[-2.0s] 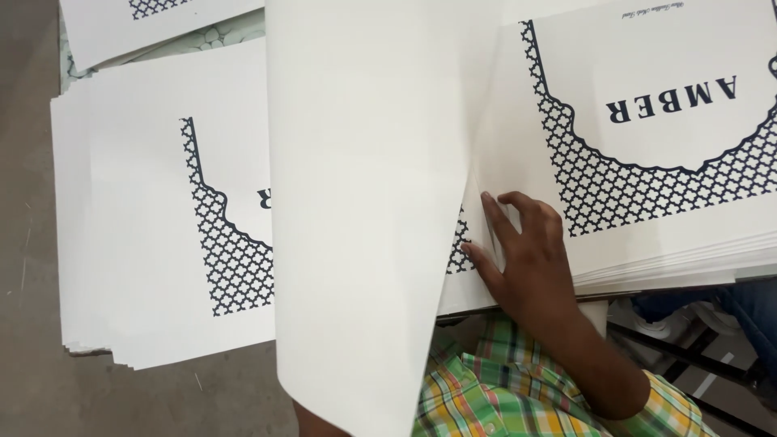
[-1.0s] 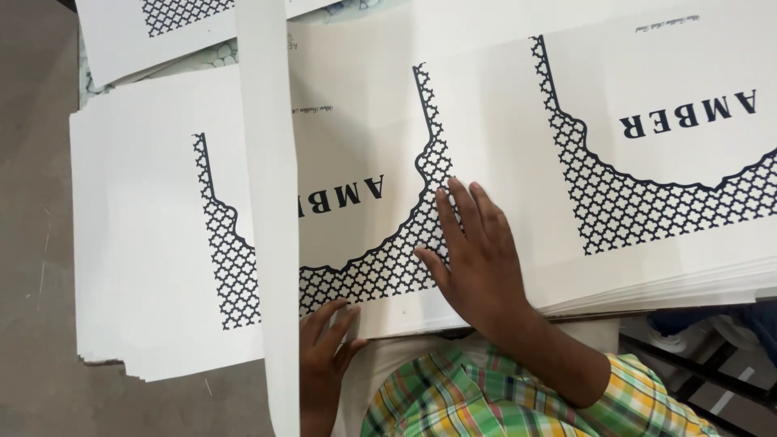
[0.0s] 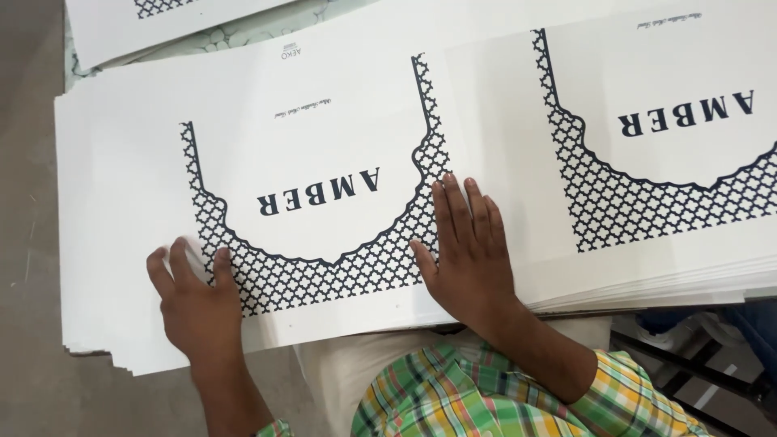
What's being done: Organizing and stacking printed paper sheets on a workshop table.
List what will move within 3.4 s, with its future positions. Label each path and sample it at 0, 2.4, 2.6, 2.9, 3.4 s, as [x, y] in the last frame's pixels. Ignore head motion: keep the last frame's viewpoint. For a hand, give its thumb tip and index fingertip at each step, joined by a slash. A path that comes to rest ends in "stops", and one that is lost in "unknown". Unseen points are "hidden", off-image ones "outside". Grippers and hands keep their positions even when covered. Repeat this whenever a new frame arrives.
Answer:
white AMBER printed sheet: [261, 185] [249, 200] stops
white AMBER printed sheet: hidden hidden [616, 70] [670, 133] [681, 104]
left hand: [229, 253]/[184, 245] [429, 80]/[427, 49] [428, 88]/[421, 49] [427, 96]/[420, 52] [415, 84]/[388, 34]

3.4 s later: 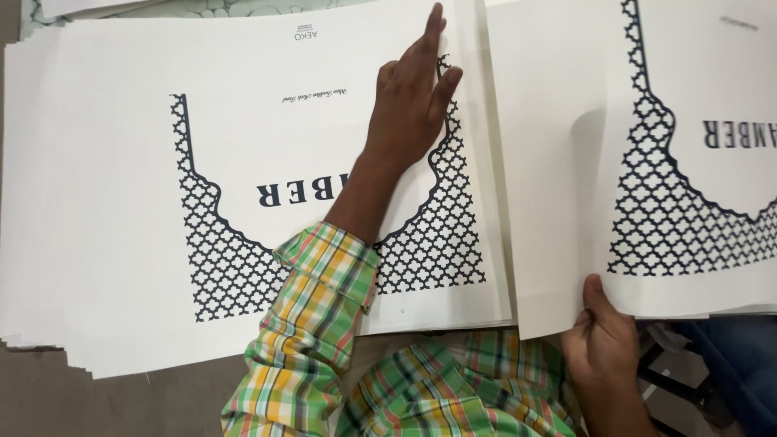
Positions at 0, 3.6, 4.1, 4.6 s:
white AMBER printed sheet: [704, 127] [665, 132] [667, 132] [682, 123]
right hand: [596, 280]/[598, 257] [513, 314]/[514, 297] [517, 309]/[502, 279] [511, 314]/[500, 278]

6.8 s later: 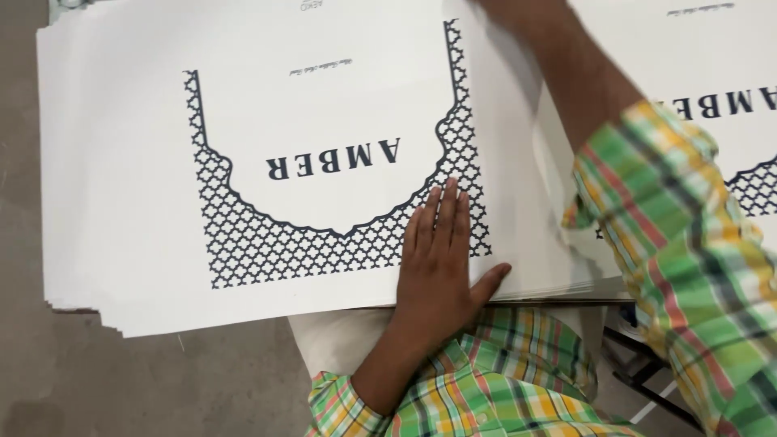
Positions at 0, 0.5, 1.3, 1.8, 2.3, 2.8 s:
left hand: [504, 266]/[458, 194] [490, 256]/[455, 190] [500, 259]/[466, 191] [489, 251]/[466, 188] outside outside

